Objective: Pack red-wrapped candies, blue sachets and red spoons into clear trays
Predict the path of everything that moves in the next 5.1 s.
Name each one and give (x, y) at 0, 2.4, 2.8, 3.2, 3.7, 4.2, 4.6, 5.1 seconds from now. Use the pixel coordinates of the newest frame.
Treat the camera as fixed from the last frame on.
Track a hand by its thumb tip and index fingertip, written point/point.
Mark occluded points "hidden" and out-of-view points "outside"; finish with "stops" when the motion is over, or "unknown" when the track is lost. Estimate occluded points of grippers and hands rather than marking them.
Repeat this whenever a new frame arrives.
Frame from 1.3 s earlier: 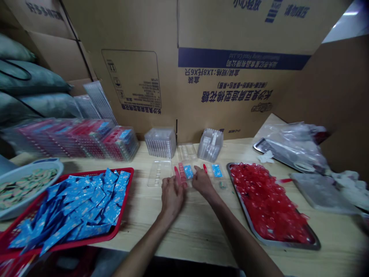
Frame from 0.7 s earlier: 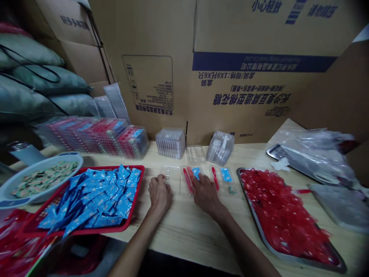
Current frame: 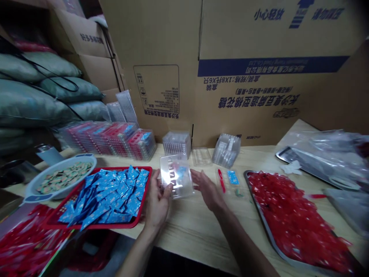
clear plastic candy tray: (176, 176) (233, 216) (231, 218) (227, 216) (229, 215) (229, 220) (224, 218) (225, 218)
right hand: (198, 174)/(188, 171) (247, 199)/(227, 186) (233, 211)/(229, 199) (236, 209)/(232, 195) (286, 205)/(278, 201) (234, 204)/(230, 196) (224, 214)/(216, 206) (224, 212)/(216, 208)

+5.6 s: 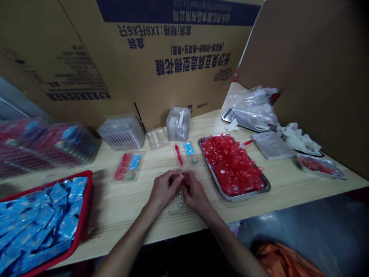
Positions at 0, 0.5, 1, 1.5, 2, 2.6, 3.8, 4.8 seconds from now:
clear plastic candy tray: (180, 196) (180, 196) (184, 195) (183, 197) (183, 197) (183, 197) (181, 197) (174, 191)
red-wrapped candy: (182, 179) (176, 176) (176, 176) (176, 176) (176, 176) (176, 176) (176, 176) (173, 174)
red-wrapped candy: hidden hidden hidden (188, 171) (179, 174) (179, 177) (177, 186) (171, 182)
left hand: (180, 179)/(182, 176) (169, 177)/(171, 173) (178, 183)/(183, 185) (185, 171)/(187, 167) (178, 170)/(178, 166) (184, 180)/(182, 178) (180, 191)/(182, 192) (170, 182)/(171, 179)
right hand: (182, 190)/(180, 176) (226, 169)/(224, 158) (233, 164)/(228, 158) (190, 178)/(185, 161) (190, 176)/(184, 167) (182, 175)/(186, 178) (186, 190)/(184, 192) (202, 179)/(197, 171)

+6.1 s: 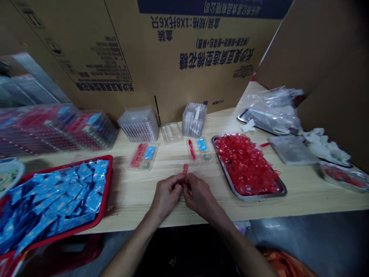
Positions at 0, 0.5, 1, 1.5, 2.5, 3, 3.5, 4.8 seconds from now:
clear plastic candy tray: (187, 182) (186, 183) (189, 178) (176, 177) (175, 174) (172, 177) (180, 201) (182, 167)
clear tray with sachet and spoon: (199, 149) (199, 149) (199, 149) (199, 149) (199, 149) (199, 149) (199, 149) (185, 166)
red-wrapped candy: (186, 166) (186, 166) (186, 166) (170, 164) (169, 163) (169, 163) (180, 188) (178, 156)
red-wrapped candy: (185, 172) (185, 172) (185, 172) (171, 170) (170, 169) (170, 169) (177, 196) (180, 161)
red-wrapped candy: (184, 178) (183, 179) (181, 174) (171, 177) (171, 175) (171, 175) (174, 204) (181, 167)
red-wrapped candy: hidden hidden hidden (238, 161) (171, 182) (170, 183) (172, 211) (183, 173)
left hand: (181, 184)/(189, 177) (180, 185)/(186, 184) (179, 182)/(184, 181) (175, 187)/(176, 186) (169, 187)/(175, 187) (172, 198)/(176, 191) (163, 227)/(175, 217) (171, 178)/(175, 170)
right hand: (186, 185)/(183, 183) (196, 183)/(190, 179) (224, 170)/(221, 162) (238, 166)/(234, 164) (189, 192)/(180, 189) (190, 194)/(180, 192) (208, 216)/(184, 198) (196, 167)/(194, 158)

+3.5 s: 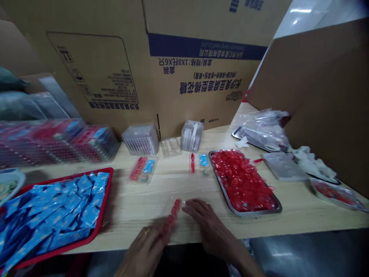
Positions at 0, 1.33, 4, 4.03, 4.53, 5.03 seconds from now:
clear plastic candy tray: (178, 215) (181, 181) hidden hidden hidden hidden
clear tray with sachet and spoon: (201, 164) (183, 180) (77, 134) (77, 134) (84, 135) (84, 136)
red-wrapped candy: (178, 202) (176, 169) hidden hidden hidden hidden
red-wrapped candy: (175, 210) (178, 175) hidden hidden hidden hidden
red-wrapped candy: (172, 219) (180, 181) hidden hidden hidden hidden
red-wrapped candy: (169, 226) (181, 186) hidden hidden hidden hidden
left hand: (159, 244)/(172, 232) (170, 191)/(173, 184) (65, 152)/(67, 138) (63, 152)/(66, 137) (68, 139)/(72, 132) (67, 138)/(72, 132)
right hand: (205, 233)/(182, 212) (193, 181)/(192, 172) (75, 130)/(82, 128) (75, 130)/(83, 127) (72, 140)/(78, 132) (70, 141)/(79, 133)

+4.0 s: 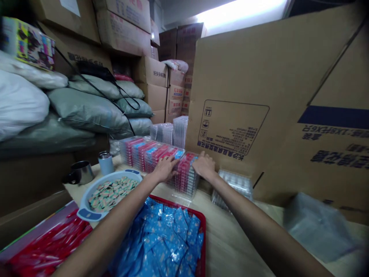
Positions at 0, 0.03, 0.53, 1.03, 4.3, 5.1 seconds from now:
clear tray with sachet and spoon: (187, 160) (187, 160) (188, 160) (188, 162) (196, 157) (196, 157)
empty clear compartment tray: hidden hidden hidden hidden (285, 219) outside
left hand: (176, 171)/(179, 160) (175, 171)/(179, 159) (177, 160)/(179, 154) (177, 159)/(178, 154) (203, 152)/(194, 146) outside
right hand: (190, 158)/(191, 156) (190, 158)/(191, 155) (183, 163)/(184, 156) (181, 164)/(184, 157) (290, 211)/(287, 203) outside/(292, 261)

